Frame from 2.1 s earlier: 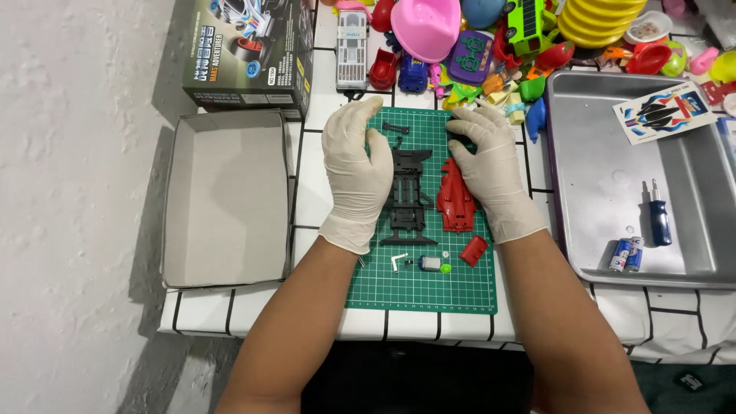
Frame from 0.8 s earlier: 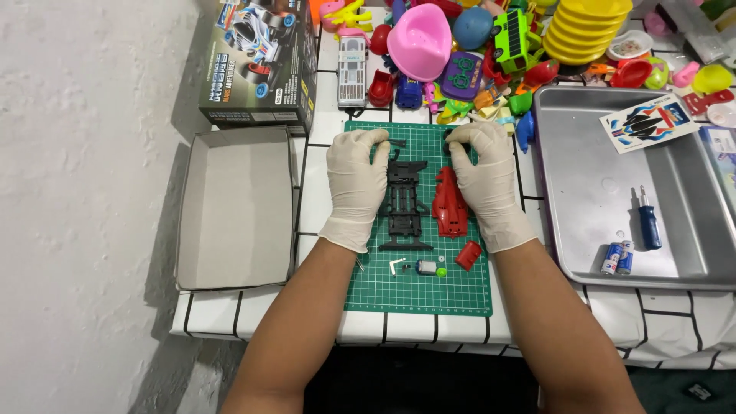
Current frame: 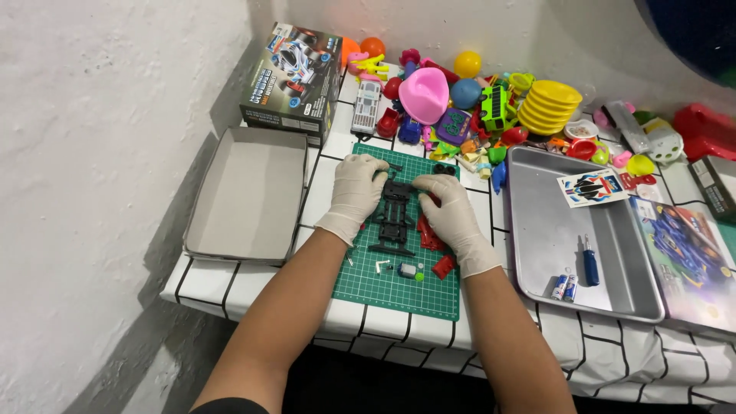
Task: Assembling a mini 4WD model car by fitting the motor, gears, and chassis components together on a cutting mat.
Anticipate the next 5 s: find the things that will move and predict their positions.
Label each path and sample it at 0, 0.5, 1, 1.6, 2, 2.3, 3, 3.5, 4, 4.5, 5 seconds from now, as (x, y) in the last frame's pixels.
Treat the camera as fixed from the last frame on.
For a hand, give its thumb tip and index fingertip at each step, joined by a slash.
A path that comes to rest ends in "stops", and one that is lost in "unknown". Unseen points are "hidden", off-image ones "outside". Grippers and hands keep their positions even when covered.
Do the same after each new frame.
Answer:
left hand: (385, 174)/(387, 170) (385, 174)/(388, 172) (385, 173)/(388, 172) (385, 174)/(388, 172) (385, 174)/(389, 172) (386, 174)/(389, 172) (419, 186)/(415, 162) (408, 198)/(410, 194) (400, 194)/(401, 190) (403, 199)/(401, 193) (408, 191)/(406, 184)
right hand: (421, 194)/(411, 183) (424, 195)/(415, 185) (433, 190)/(425, 183) (433, 191)/(425, 181) (434, 190)/(426, 182) (433, 189)/(426, 180) (404, 208)/(409, 191) (405, 214)/(403, 206) (410, 209)/(407, 199) (410, 207)/(407, 198) (413, 197)/(417, 187)

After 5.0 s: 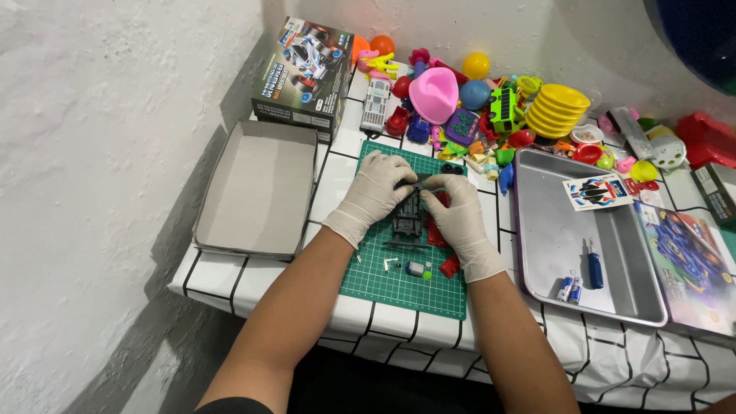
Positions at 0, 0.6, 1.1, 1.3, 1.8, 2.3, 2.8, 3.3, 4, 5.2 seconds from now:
black plastic car chassis: (407, 213) (416, 203) (419, 199) (418, 197) (412, 194) (420, 195) (417, 194) (412, 196) (411, 197) (406, 203)
left hand: (415, 188)/(414, 182) (422, 175)/(422, 166) (419, 173)/(422, 152) (417, 172)/(420, 147) (415, 166)/(406, 123) (424, 174)/(420, 131) (419, 169)/(413, 134) (419, 170)/(413, 142) (420, 172)/(414, 141) (410, 179)/(399, 158)
right hand: (421, 194)/(425, 184) (421, 186)/(436, 171) (428, 183)/(443, 164) (426, 183)/(441, 166) (418, 186)/(438, 169) (429, 181)/(439, 162) (424, 181)/(437, 158) (429, 180)/(448, 155) (433, 179)/(448, 161) (417, 196)/(436, 166)

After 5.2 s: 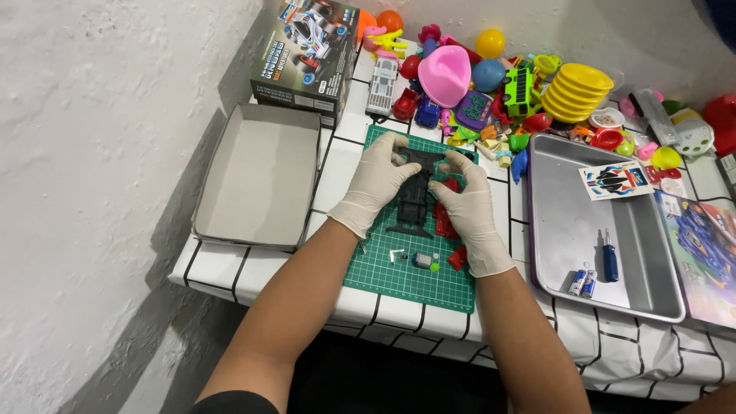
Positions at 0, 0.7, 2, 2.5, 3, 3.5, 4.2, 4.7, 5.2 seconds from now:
small metal contact clip: (404, 256) (404, 256) (404, 256) (404, 256) (404, 256) (404, 256) (402, 256) (402, 256) (398, 236)
left hand: (419, 168)/(407, 145) (410, 181)/(405, 158) (414, 175)/(411, 153) (405, 179)/(409, 156) (407, 178)/(411, 152) (408, 175)/(413, 151) (403, 140)/(410, 132) stops
right hand: (426, 185)/(447, 153) (419, 196)/(438, 167) (431, 182)/(448, 157) (441, 174)/(445, 161) (444, 177)/(448, 165) (449, 175)/(454, 164) (401, 237)/(405, 235) (406, 245)/(409, 242) (400, 223)/(406, 220)

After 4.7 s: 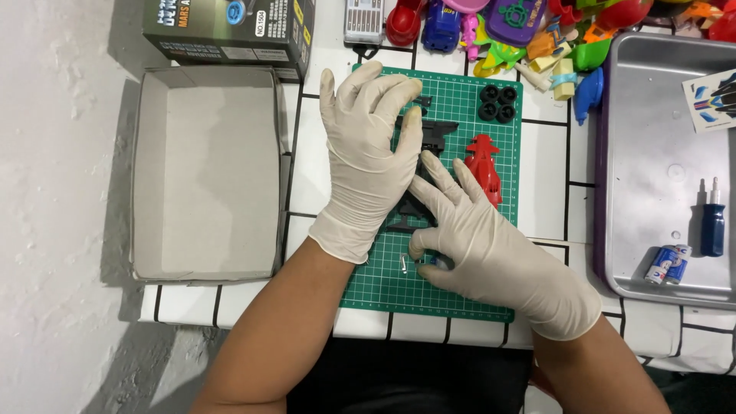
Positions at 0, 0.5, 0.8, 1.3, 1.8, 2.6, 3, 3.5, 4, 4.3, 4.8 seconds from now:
small metal contact clip: (417, 263) (410, 249) (447, 179) hidden hidden hidden hidden (447, 173) (440, 167) (439, 172) (445, 169)
left hand: (412, 108)/(420, 90) (409, 106)/(421, 90) (439, 125)/(448, 106) (440, 172)/(453, 144) (445, 172)/(454, 153) (440, 164)/(444, 148) (447, 176)/(452, 162) (443, 172)/(446, 168) (438, 168)/(438, 146) (443, 170)/(444, 152) (445, 172)/(442, 155)
right hand: (420, 263)/(424, 260) (408, 245)/(417, 247) (447, 181)/(454, 174) (451, 163)/(433, 161) (449, 176)/(434, 178) (430, 176)/(440, 172) (447, 164)/(453, 165) (455, 166)/(455, 158) (443, 168)/(449, 169) stops

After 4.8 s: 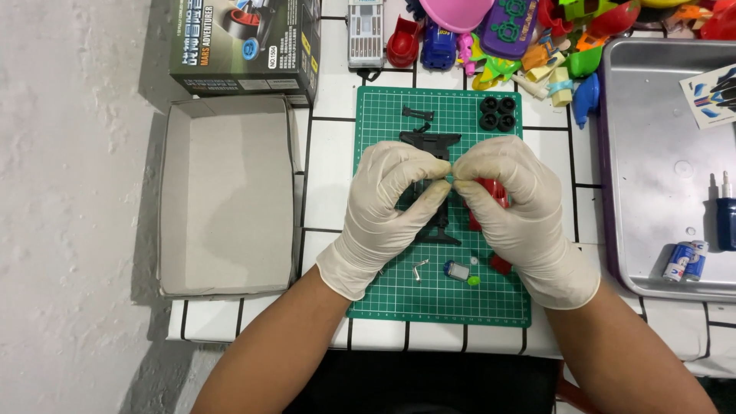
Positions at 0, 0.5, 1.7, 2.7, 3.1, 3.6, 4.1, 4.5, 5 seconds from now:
small metal contact clip: (452, 178) hidden hidden hidden hidden hidden hidden (417, 202) (417, 202)
left hand: (451, 180)/(448, 164) (421, 170)/(416, 162) (417, 179)/(402, 189) (415, 179)/(403, 189) (418, 177)/(405, 188) (415, 177)/(404, 183) (416, 176)/(404, 185) (415, 175)/(405, 175) (402, 148)/(404, 148)
right hand: (450, 176)/(458, 177) (439, 202)/(438, 199) (428, 200)/(433, 201) (429, 205)/(426, 197) (452, 193)/(441, 197) (445, 213)/(420, 204) (445, 214)/(423, 204) (442, 203)/(429, 201) (424, 278)/(418, 276)

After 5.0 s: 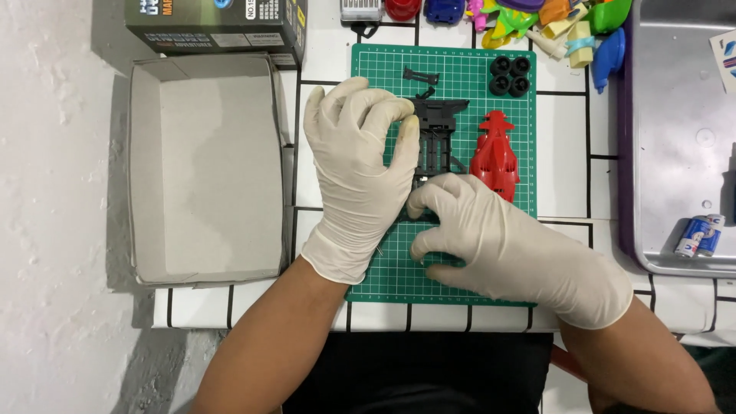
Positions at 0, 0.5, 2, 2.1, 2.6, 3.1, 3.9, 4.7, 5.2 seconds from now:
L-shaped metal contact strip: hidden hidden (452, 148) (452, 149) (467, 136) (459, 136) (460, 138) (462, 143) hidden
left hand: (407, 116)/(409, 116) (408, 116)/(411, 122) (450, 134)/(447, 131) (448, 134)/(447, 133) (446, 132)/(446, 110) (458, 141)/(452, 124) (463, 141)/(451, 125) (446, 131)/(450, 103) (423, 149)/(423, 117)
right hand: (428, 260)/(423, 259) (423, 247)/(434, 261) (456, 145)/(463, 126) (456, 145)/(464, 126) (470, 132)/(476, 133) (466, 138)/(473, 136) (468, 139)/(475, 134) (466, 145)/(469, 139) (451, 175)/(453, 181)

